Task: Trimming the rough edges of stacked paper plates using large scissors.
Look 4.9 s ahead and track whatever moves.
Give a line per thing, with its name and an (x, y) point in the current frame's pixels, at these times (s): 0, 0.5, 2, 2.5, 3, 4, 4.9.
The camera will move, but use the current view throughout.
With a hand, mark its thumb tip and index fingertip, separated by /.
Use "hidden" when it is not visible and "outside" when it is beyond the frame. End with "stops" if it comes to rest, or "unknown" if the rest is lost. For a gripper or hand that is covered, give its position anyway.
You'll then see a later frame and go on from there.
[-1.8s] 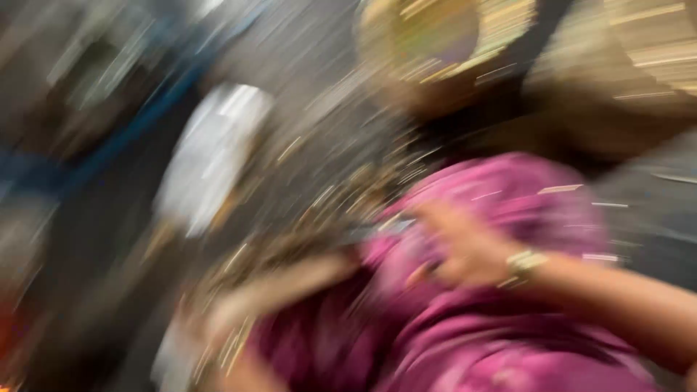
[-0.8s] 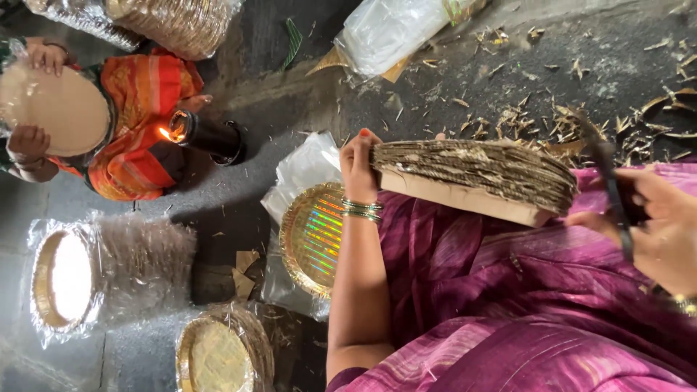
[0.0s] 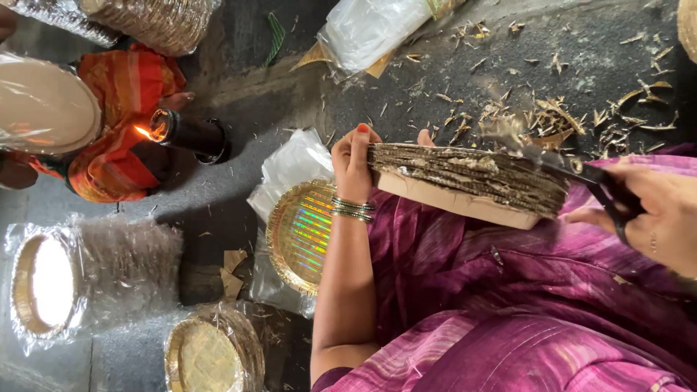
large black scissors: (586, 174) (594, 196) hidden outside (685, 177) (663, 192) (610, 174)
stack of gold paper plates: (468, 183) (464, 178) hidden hidden (494, 151) (496, 196) (488, 187)
right hand: (579, 219)/(593, 180) (586, 243)/(622, 202) unknown

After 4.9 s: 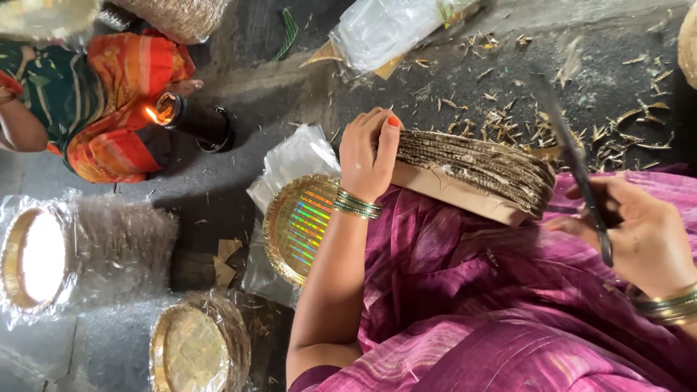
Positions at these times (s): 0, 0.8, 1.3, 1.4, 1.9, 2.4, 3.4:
large black scissors: (580, 174) (635, 216) outside outside (580, 216) (570, 182) (578, 188)
stack of gold paper plates: (470, 174) (464, 180) (473, 192) (477, 189) (476, 175) stops
left hand: (395, 122)/(395, 132) (371, 127)/(377, 122) (383, 138)/(390, 143) (389, 134)/(394, 134) (399, 127)/(405, 132) (415, 133)/(418, 138) (419, 124)/(438, 123)
right hand: (550, 227)/(576, 193) (610, 253)/(623, 221) outside outside (560, 266)/(611, 212) (564, 233)/(610, 171) (567, 248)/(609, 197)

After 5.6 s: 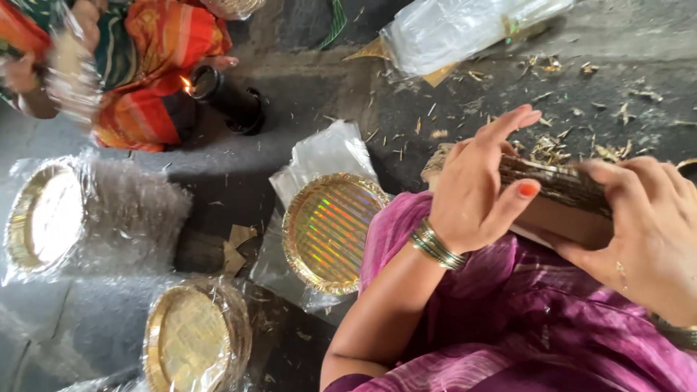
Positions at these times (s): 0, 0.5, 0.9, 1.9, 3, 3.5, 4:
stack of gold paper plates: (550, 198) (581, 227) (539, 230) (579, 243) (566, 244) outside hidden
left hand: (520, 175)/(515, 106) (496, 187)/(492, 195) (609, 257)/(577, 248) (615, 287)/(615, 258) (584, 268)/(583, 252) (447, 157)/(471, 139) (351, 174)/(366, 173)
right hand: (567, 240)/(591, 168) (613, 272)/(648, 244) (590, 303)/(612, 278) (614, 327)/(653, 301) (606, 328)/(645, 309) unknown

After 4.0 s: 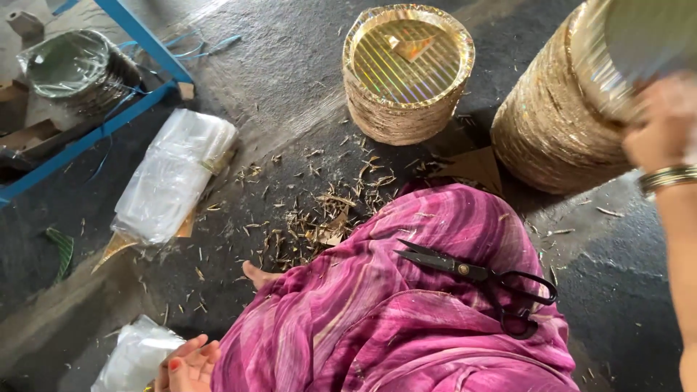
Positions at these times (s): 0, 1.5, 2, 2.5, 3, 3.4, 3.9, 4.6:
large black scissors: (479, 278) (479, 278) (479, 278) (479, 278) (479, 278) (479, 278) (479, 278) (528, 260)
stack of gold paper plates: (645, 54) (678, 64) (672, 75) (653, 82) hidden hidden hidden hidden
stack of gold paper plates: (408, 57) (408, 57) (408, 57) (408, 57) (408, 57) (442, 68) (383, 158) (299, 287)
left hand: (167, 363)/(187, 348) (164, 353)/(191, 341) (203, 325)/(217, 316) (181, 321)/(208, 311) (248, 274)/(266, 267) (261, 272)/(276, 268) (175, 325)/(180, 294) (191, 304)/(212, 301)
right hand: (638, 120)/(650, 106) (678, 113)/(676, 102) (623, 125)/(629, 109) (649, 54)/(676, 40) (467, 108)/(481, 78) (429, 123)/(448, 94) unknown

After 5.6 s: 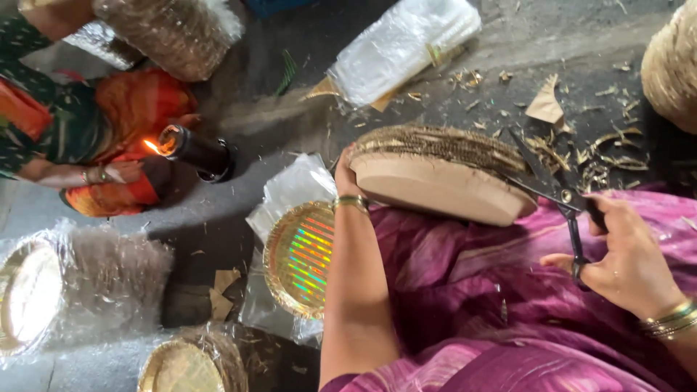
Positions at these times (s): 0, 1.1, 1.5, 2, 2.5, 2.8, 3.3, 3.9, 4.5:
large black scissors: (566, 200) (587, 221) (607, 220) (586, 227) (597, 236) (591, 247) (586, 222) (598, 222) (566, 213)
stack of gold paper plates: (444, 172) (462, 199) (466, 198) (460, 201) (463, 197) (463, 193) (460, 188) (460, 189) (454, 191)
left hand: (351, 144)/(361, 140) (369, 144)/(380, 162) (369, 144)/(381, 162) (368, 146)/(381, 169) (371, 146)/(380, 169) (379, 136)/(389, 159) (394, 142)/(399, 149) (383, 143)/(389, 155) (380, 143)/(387, 153)
right hand: (547, 264)/(589, 197) (567, 272)/(604, 211) (571, 263)/(591, 229) (563, 279)/(601, 221) (563, 283)/(592, 241) (567, 298)/(612, 241) (554, 274)/(594, 213) (569, 274)/(617, 224) (550, 258)/(594, 206)

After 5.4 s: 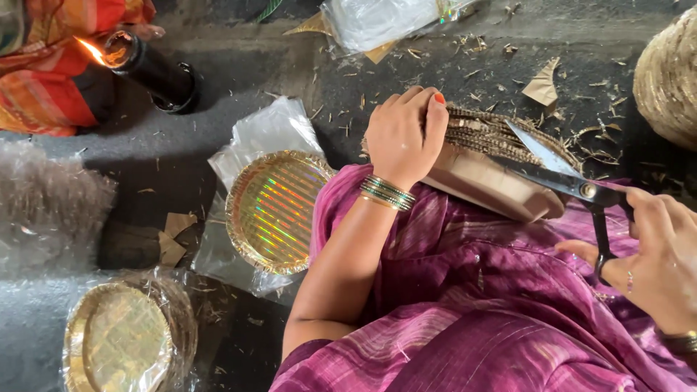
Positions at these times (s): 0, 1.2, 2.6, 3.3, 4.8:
large black scissors: (588, 193) (647, 171) (546, 196) (567, 193) (570, 182)
stack of gold paper plates: (485, 161) (500, 167) (463, 164) (463, 157) (454, 165)
left hand: (439, 101)/(440, 105) (446, 108)/(448, 111) (388, 90)/(388, 113) (391, 81)/(393, 109) (396, 91)/(395, 110)
right hand: (560, 245)/(626, 194) (564, 212)/(648, 159) (529, 238)/(574, 187) (542, 242)/(589, 192) (573, 180)/(553, 184)

